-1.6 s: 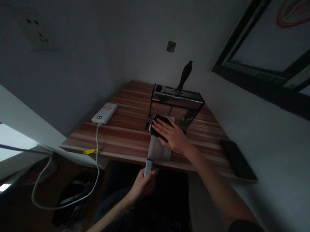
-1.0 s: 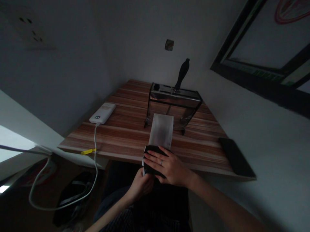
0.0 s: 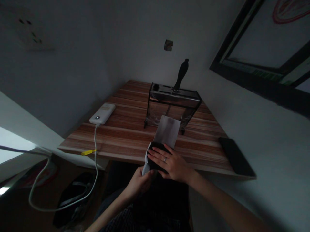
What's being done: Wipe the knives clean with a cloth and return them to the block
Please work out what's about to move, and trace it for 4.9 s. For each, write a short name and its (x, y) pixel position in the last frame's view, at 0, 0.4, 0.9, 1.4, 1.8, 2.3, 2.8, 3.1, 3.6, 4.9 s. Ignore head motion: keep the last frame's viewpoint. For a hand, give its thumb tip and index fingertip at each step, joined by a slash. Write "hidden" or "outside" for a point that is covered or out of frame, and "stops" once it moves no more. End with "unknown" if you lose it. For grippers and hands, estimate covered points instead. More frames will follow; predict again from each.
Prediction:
black folded cloth: (158, 157) (163, 138) (166, 122) (163, 138) (156, 161) (156, 161) (160, 145) (163, 133) (166, 121) (155, 161)
right hand: (158, 170)/(148, 157) (163, 150)/(154, 139) (166, 132)/(158, 121) (163, 149)/(154, 137) (157, 174)/(146, 160) (156, 175)/(146, 161) (160, 157)/(151, 145) (163, 143)/(154, 132) (166, 129)/(158, 118) (153, 177)/(144, 161)

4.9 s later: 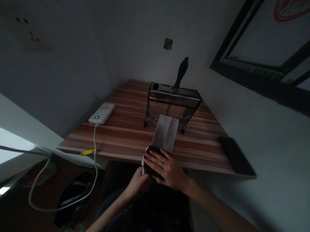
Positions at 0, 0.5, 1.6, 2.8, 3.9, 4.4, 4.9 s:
steel cleaver with grey handle: (162, 141) (162, 141) (162, 144) (162, 143) (167, 142) (181, 155) (172, 152)
black folded cloth: (155, 161) (158, 150) (167, 121) (187, 161) (186, 164) (183, 179) (178, 172)
left hand: (155, 171)/(149, 177) (155, 170)/(150, 175) (155, 170)/(149, 176) (153, 169)/(147, 180) (148, 177)/(152, 181) (157, 187)/(157, 179) (162, 184)/(159, 185)
right hand: (153, 177)/(144, 161) (157, 164)/(148, 150) (165, 130)/(157, 119) (199, 160)/(196, 154) (194, 165)/(192, 161) (193, 166)/(183, 162) (188, 155)/(181, 152)

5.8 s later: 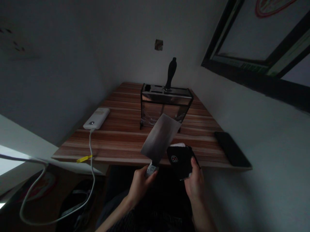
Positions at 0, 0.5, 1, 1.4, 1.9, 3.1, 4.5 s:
black folded cloth: (181, 160) (179, 158) (150, 158) (150, 159) (154, 145) (161, 130) (151, 158)
right hand: (192, 156)/(186, 152) (189, 155)/(186, 149) (148, 167)/(140, 157) (144, 173)/(138, 159) (150, 159)/(144, 145) (156, 140)/(150, 131) (145, 170)/(139, 159)

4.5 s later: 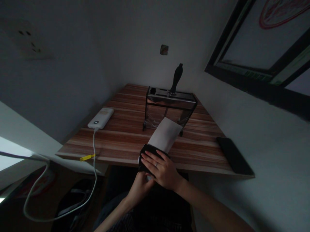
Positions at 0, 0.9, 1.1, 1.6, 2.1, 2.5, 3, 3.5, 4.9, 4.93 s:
black folded cloth: (153, 160) (165, 131) (167, 127) (169, 123) (160, 140) (153, 157) (152, 162) (152, 161) (171, 123) (171, 123)
left hand: (153, 178)/(152, 181) (157, 176)/(155, 181) (157, 176)/(155, 181) (158, 176)/(155, 181) (157, 176)/(156, 179) (155, 178)/(154, 182) (154, 178)/(157, 175) (154, 180)/(155, 182) stops
right hand: (147, 172)/(141, 160) (160, 142)/(155, 131) (162, 137)/(158, 126) (165, 130)/(162, 117) (155, 150)/(149, 138) (147, 167)/(140, 155) (146, 172)/(139, 161) (146, 170)/(139, 160) (166, 132)/(163, 120) (166, 131)/(163, 120)

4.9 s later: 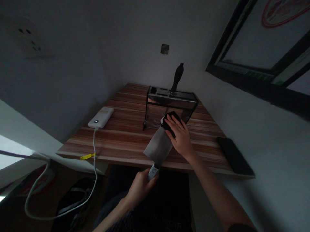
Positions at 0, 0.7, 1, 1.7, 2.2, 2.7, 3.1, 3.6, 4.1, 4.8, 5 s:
black folded cloth: (171, 123) (169, 127) (160, 142) (152, 162) (152, 160) (156, 145) (165, 131) (171, 124) (164, 133) (151, 163) (152, 161)
left hand: (157, 176)/(155, 179) (158, 176)/(156, 180) (157, 176)/(156, 179) (153, 180)/(154, 185) (151, 179)/(152, 183) (157, 176)/(157, 178) (157, 176)/(156, 178) (157, 176)/(155, 179) (157, 175)/(156, 178) (153, 179)/(158, 175) (152, 178)/(156, 178)
right hand: (167, 131)/(164, 119) (164, 136)/(161, 124) (154, 152)/(150, 139) (144, 174)/(139, 160) (144, 174)/(139, 158) (151, 158)/(146, 144) (158, 142)/(155, 129) (167, 128)/(164, 118) (158, 143)/(154, 131) (142, 175)/(138, 160) (143, 175)/(138, 160)

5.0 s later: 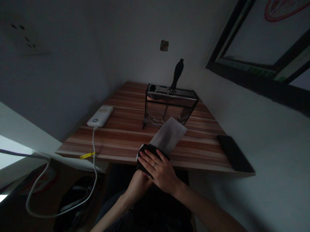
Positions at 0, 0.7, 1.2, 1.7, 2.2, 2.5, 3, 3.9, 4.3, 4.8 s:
black folded cloth: (152, 160) (156, 151) (168, 129) (173, 121) (162, 140) (153, 159) (153, 158) (170, 125) (173, 121) (162, 140)
left hand: (153, 177)/(156, 176) (155, 175)/(155, 176) (156, 174)/(155, 176) (156, 174)/(154, 177) (157, 174)/(156, 177) (153, 178)/(153, 182) (153, 177)/(152, 183) (157, 174)/(155, 177) stops
right hand: (143, 173)/(138, 159) (149, 164)/(144, 149) (163, 140)/(160, 127) (168, 128)/(167, 116) (155, 150)/(152, 137) (146, 169)/(141, 155) (146, 170)/(141, 156) (165, 135)/(162, 122) (168, 130)/(166, 117) (156, 151)/(152, 138)

